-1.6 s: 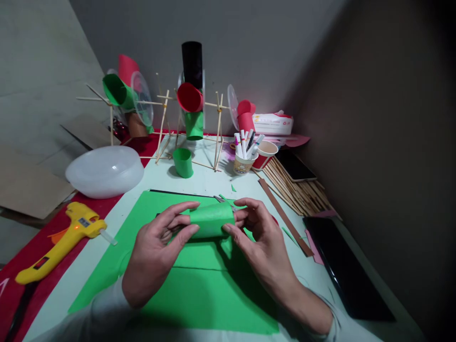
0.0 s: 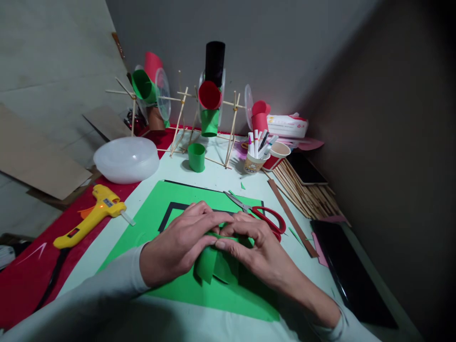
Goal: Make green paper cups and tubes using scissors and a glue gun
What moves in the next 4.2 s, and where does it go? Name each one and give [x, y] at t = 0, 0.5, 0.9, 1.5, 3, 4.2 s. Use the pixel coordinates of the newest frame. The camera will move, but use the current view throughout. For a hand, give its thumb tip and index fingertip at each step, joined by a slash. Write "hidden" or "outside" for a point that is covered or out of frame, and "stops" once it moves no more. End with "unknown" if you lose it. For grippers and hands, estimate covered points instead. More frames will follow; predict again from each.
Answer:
green paper tube: [217, 263] [220, 269] [234, 218] [226, 210] [220, 209] [222, 212]
left hand: [213, 233]/[235, 223] [217, 238]/[239, 223] [217, 209]/[210, 225] [223, 217]/[207, 220] [215, 215]/[200, 223] [220, 219]/[212, 212]
right hand: [214, 241]/[219, 249] [218, 244]/[219, 256] [250, 209]/[249, 221] [241, 218]/[239, 224] [235, 220]/[234, 221] [238, 218]/[235, 229]

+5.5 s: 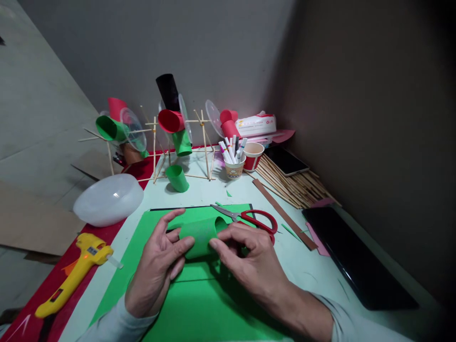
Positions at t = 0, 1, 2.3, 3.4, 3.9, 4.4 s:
green paper tube: [201, 237] [194, 241] hidden hidden outside outside
yellow hot glue gun: [83, 263] [83, 263] [83, 263] [63, 268] [50, 278] [160, 219]
left hand: [197, 232]/[183, 210] [197, 235]/[198, 217] unknown
right hand: [213, 239]/[213, 250] [206, 245]/[208, 251] [254, 187]/[247, 197] [30, 320]/[42, 298] [13, 315]/[27, 332] [144, 276]/[175, 238]

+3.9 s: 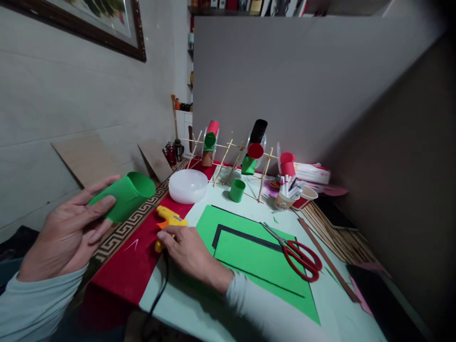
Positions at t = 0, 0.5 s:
green paper tube: [125, 197] [168, 181]
yellow hot glue gun: [170, 221] [256, 215]
left hand: [125, 202]/[117, 179] [164, 184]/[162, 164]
right hand: [158, 232]/[157, 247] [264, 243]/[263, 232]

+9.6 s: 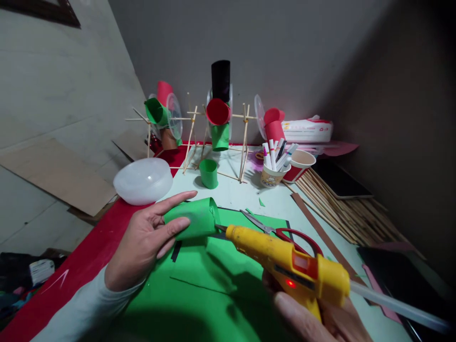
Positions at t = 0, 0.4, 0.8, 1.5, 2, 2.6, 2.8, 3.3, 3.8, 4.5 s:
green paper tube: [192, 219] [182, 208] [180, 206] [176, 205] [203, 228] [211, 236] [212, 235] [217, 239] stops
yellow hot glue gun: hidden hidden [267, 239] [246, 231] [255, 228] stops
left hand: [195, 216]/[194, 193] [185, 203]/[184, 183] [178, 202]/[180, 180] [175, 200]/[178, 179] [200, 222]/[202, 196] [207, 232]/[206, 209] [207, 229]/[206, 208] [212, 235]/[212, 211] stops

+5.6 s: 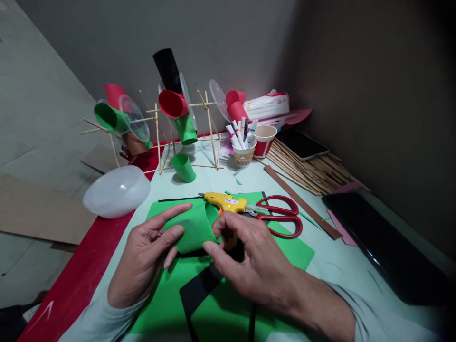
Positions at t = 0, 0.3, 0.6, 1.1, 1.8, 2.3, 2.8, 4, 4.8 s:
green paper tube: [192, 227] [193, 229] [193, 228] [197, 223] [195, 229] [195, 224] hidden [196, 252] [215, 221]
left hand: [188, 224]/[190, 206] [190, 227]/[192, 208] [187, 221]/[179, 195] [193, 233]/[188, 240] [185, 234]/[190, 248] [191, 228]/[189, 240] unknown
right hand: [208, 241]/[216, 244] [212, 233]/[218, 242] [214, 232]/[221, 242] [219, 223]/[224, 235] [219, 230]/[222, 242] [217, 229]/[221, 240] [230, 207]/[229, 202] [204, 270]/[191, 247] [235, 204]/[236, 207]

